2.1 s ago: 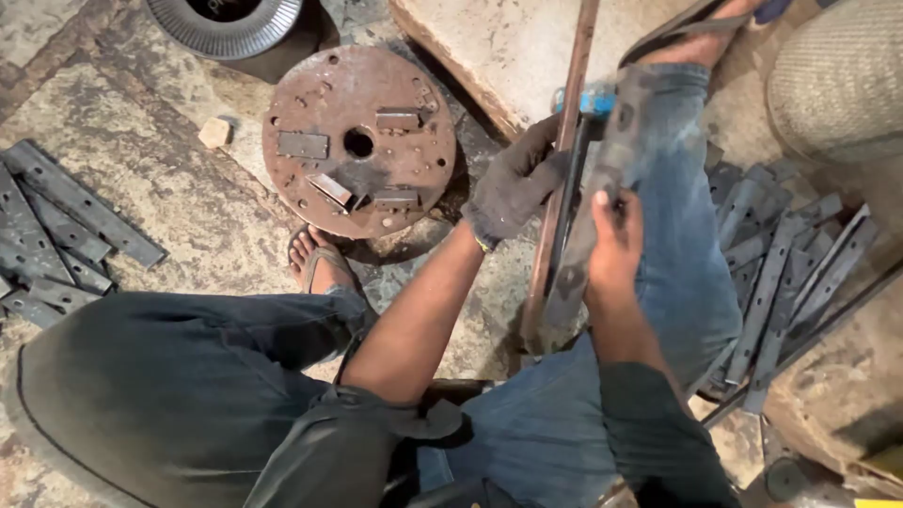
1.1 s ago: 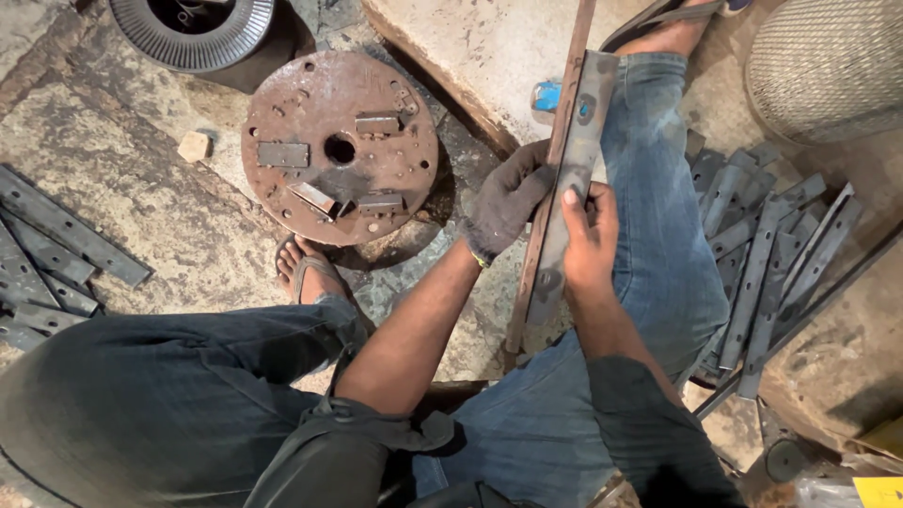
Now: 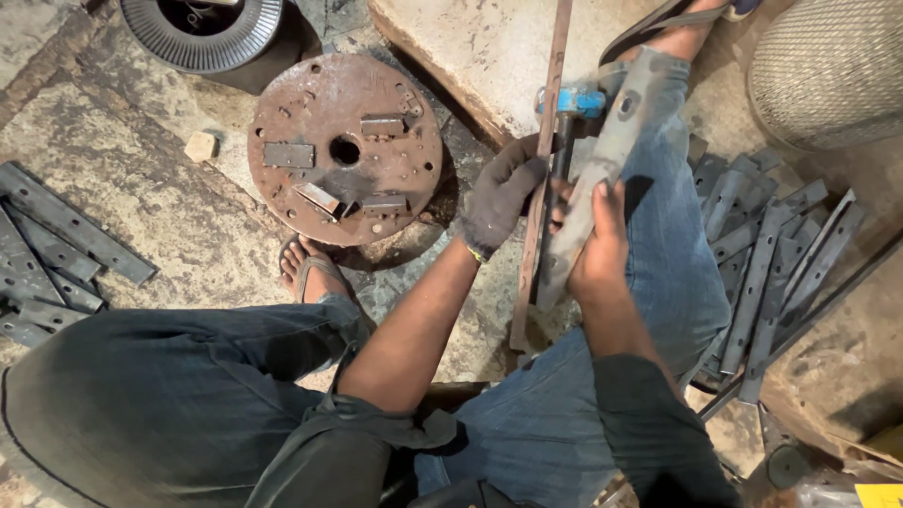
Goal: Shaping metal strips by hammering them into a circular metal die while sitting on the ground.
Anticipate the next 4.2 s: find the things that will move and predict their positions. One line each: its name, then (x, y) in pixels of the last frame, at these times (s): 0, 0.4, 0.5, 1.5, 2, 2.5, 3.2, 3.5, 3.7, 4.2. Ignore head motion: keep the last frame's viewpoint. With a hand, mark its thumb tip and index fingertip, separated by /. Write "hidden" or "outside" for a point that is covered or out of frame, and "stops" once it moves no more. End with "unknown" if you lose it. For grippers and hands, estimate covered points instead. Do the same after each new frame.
flat grey metal strip with holes: (595, 176) (571, 177) (575, 181) (572, 187) (570, 186) (570, 188) (564, 205) stops
long rusty metal bar: (543, 167) (542, 172) (540, 172) (555, 178) (554, 178) (553, 178) (545, 175) (555, 179) stops
left hand: (536, 163)/(555, 148) (539, 167)/(551, 148) (539, 169)/(552, 152) (549, 179)/(563, 159) (547, 179)/(559, 159) (546, 181)/(558, 163) (541, 176)/(552, 158) (549, 183)/(562, 163) stops
right hand: (605, 185)/(590, 173) (573, 193)/(565, 182) (566, 195)/(568, 187) (564, 194)/(570, 188) (564, 194)/(567, 185) (578, 193)/(571, 187) (575, 190)/(570, 226) (579, 193)/(567, 224) (582, 193)/(573, 226) (584, 190)/(575, 226)

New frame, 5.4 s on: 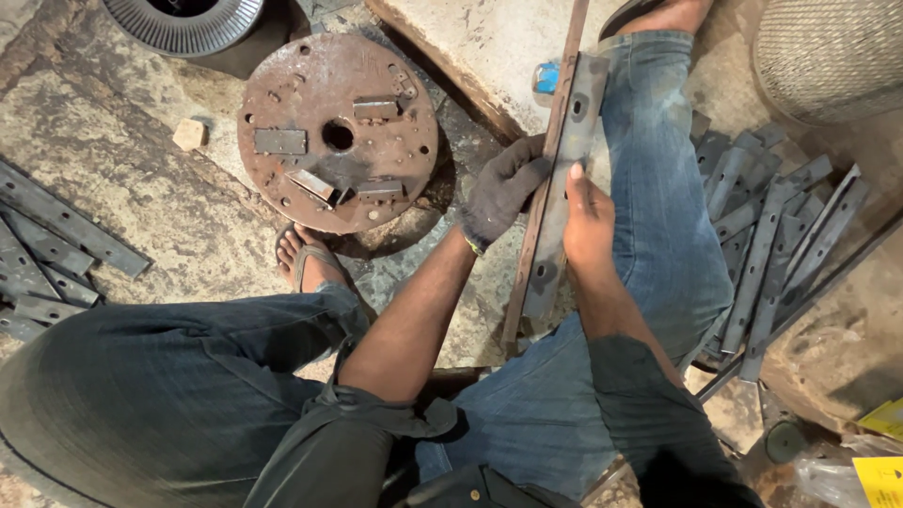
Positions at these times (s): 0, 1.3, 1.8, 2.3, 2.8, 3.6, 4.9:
flat grey metal strip with holes: (562, 185) (514, 194) (431, 143) (379, 143) (365, 130) (375, 127) (384, 148)
long rusty metal bar: (549, 158) (446, 250) (419, 262) stops
blue-headed hammer: (547, 78) (547, 78) (547, 78) (547, 106) (459, 119) (372, 153) (353, 146)
left hand: (544, 161)/(557, 145) (454, 245)/(446, 243) (453, 242)/(432, 226) (401, 205)/(399, 216) (382, 195)/(380, 207) (383, 203)/(387, 213) (399, 214)/(397, 228)
right hand: (577, 169)/(561, 200) (503, 196)/(513, 207) (419, 164)/(438, 170) (535, 178)/(575, 174) (482, 200)/(485, 211) (436, 245)/(453, 258) (428, 220)/(444, 252)

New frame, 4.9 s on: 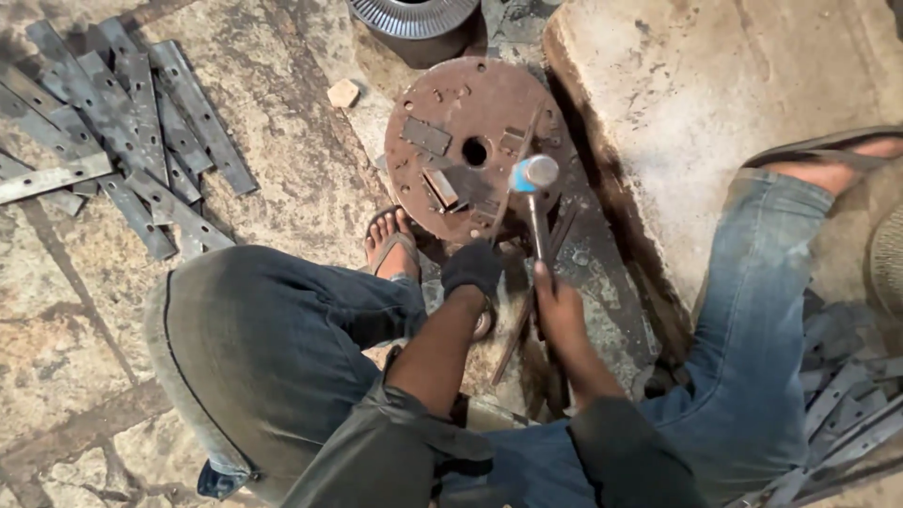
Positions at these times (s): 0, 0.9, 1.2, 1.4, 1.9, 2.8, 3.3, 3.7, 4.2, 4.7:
flat grey metal strip with holes: (512, 183) (511, 172) (503, 186) (505, 178) (507, 187) (499, 164) (494, 183) (501, 180) (500, 181) (548, 205)
blue-headed hammer: (533, 190) (566, 192) (535, 194) (577, 169) (560, 177) (542, 196) (533, 192) (570, 192) (668, 200) (694, 190)
left hand: (499, 247)/(488, 257) (495, 242)/(483, 250) (492, 249)/(481, 256) (490, 251)/(476, 259) (496, 251)/(486, 257) (489, 230)/(478, 239) (485, 251)/(474, 261) (489, 252)/(476, 263) (503, 253)/(484, 257) (541, 270)/(524, 268)
right hand: (541, 272)/(537, 304) (549, 286)/(544, 310) (533, 278)/(534, 299) (550, 271)/(545, 299) (541, 277)/(531, 297) (532, 292)/(527, 307) (527, 279)/(523, 296) (549, 272)/(545, 305) (635, 260)/(656, 276) (576, 236)/(604, 234)

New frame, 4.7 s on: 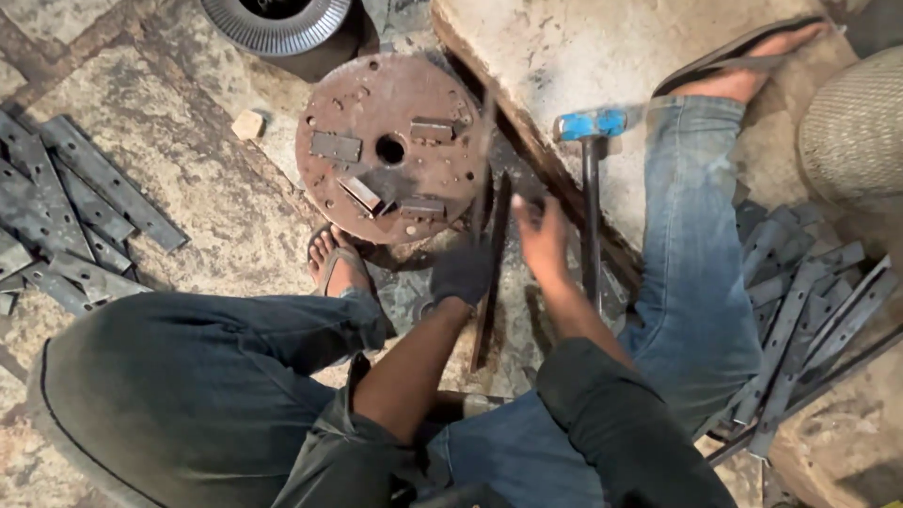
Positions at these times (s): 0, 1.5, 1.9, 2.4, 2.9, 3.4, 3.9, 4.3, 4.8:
flat grey metal strip with holes: (483, 176) (603, 213) (602, 206) (608, 204) (618, 199) stops
long rusty metal bar: (492, 271) (527, 254) (567, 166) (594, 178) (601, 178) stops
left hand: (490, 242)/(477, 244) (533, 266)/(529, 265) (574, 170)/(576, 154) (590, 188)/(595, 173) (597, 189)/(600, 175) (603, 187)/(604, 173) (600, 186)/(601, 169) (599, 185)/(602, 174) (593, 183)/(596, 169)
right hand: (516, 200)/(545, 192) (595, 223)/(594, 245) (599, 214)/(595, 227) (602, 211)/(599, 222) (610, 209)/(606, 215) stops

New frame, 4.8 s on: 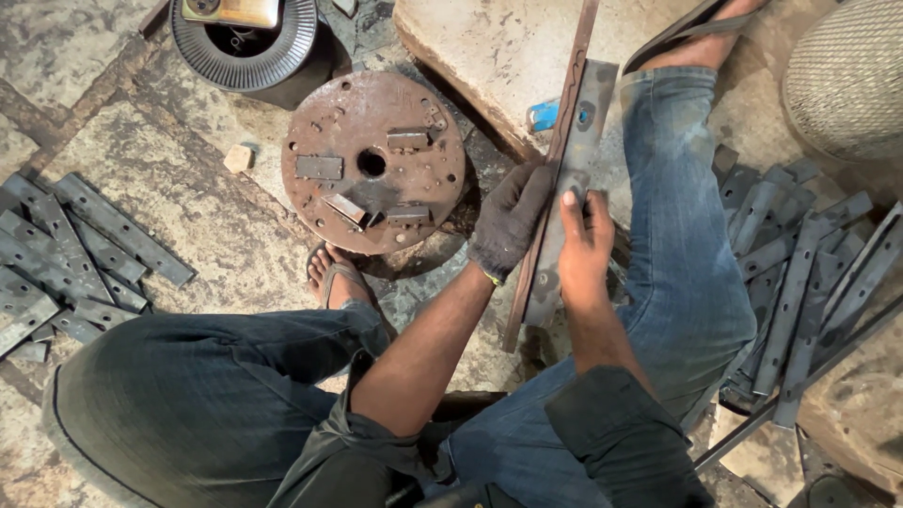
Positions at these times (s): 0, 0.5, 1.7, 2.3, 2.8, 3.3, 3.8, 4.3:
flat grey metal strip with holes: (571, 188) (570, 187) (576, 187) (552, 198) (553, 200) (558, 199) (559, 202) (560, 207)
long rusty metal bar: (552, 167) (550, 168) (536, 168) (531, 171) (536, 177) (539, 178) (541, 181) (542, 186)
left hand: (545, 177)/(550, 163) (542, 177)/(550, 166) (536, 169)/(548, 171) (526, 168)/(535, 162) (533, 176)/(540, 169) (537, 176)/(544, 170) (540, 176)/(545, 171) (542, 182)/(547, 173)
right hand: (567, 197)/(566, 206) (566, 194)/(562, 202) (567, 196)/(568, 185) (552, 202)/(554, 198) (552, 202)/(553, 203) (555, 199)/(556, 204) stops

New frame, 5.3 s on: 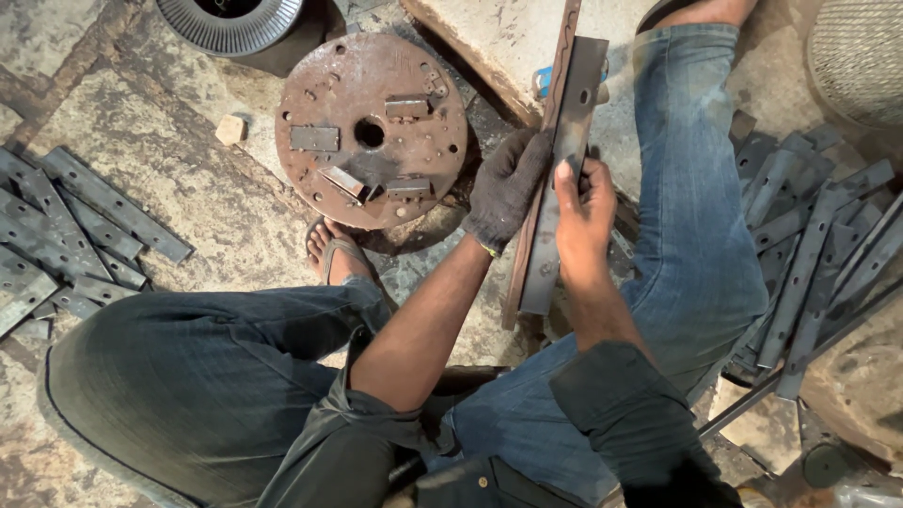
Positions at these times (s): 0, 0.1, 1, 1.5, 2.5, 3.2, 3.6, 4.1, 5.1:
flat grey metal strip with holes: (564, 169) (565, 169) (564, 168) (540, 156) (562, 167) (566, 162) (566, 165) (566, 164) (558, 163)
long rusty metal bar: (545, 150) (545, 149) (539, 151) (489, 225) (534, 160) (543, 160) (541, 163) (541, 164) (531, 164)
left hand: (542, 143)/(548, 136) (543, 147)/(548, 136) (539, 144)/(544, 135) (498, 220)/(484, 224) (536, 140)/(543, 152) (547, 143)/(549, 149) (546, 144)/(541, 159) (547, 143)/(542, 156) (536, 137)/(540, 140)
right hand: (562, 168)/(563, 169) (562, 167)/(563, 169) (564, 167)/(565, 168) (529, 189)/(545, 170) (568, 165)/(566, 200) (572, 159)/(557, 187) (570, 162)/(552, 168) (570, 164)/(555, 171) (562, 170)/(554, 170)

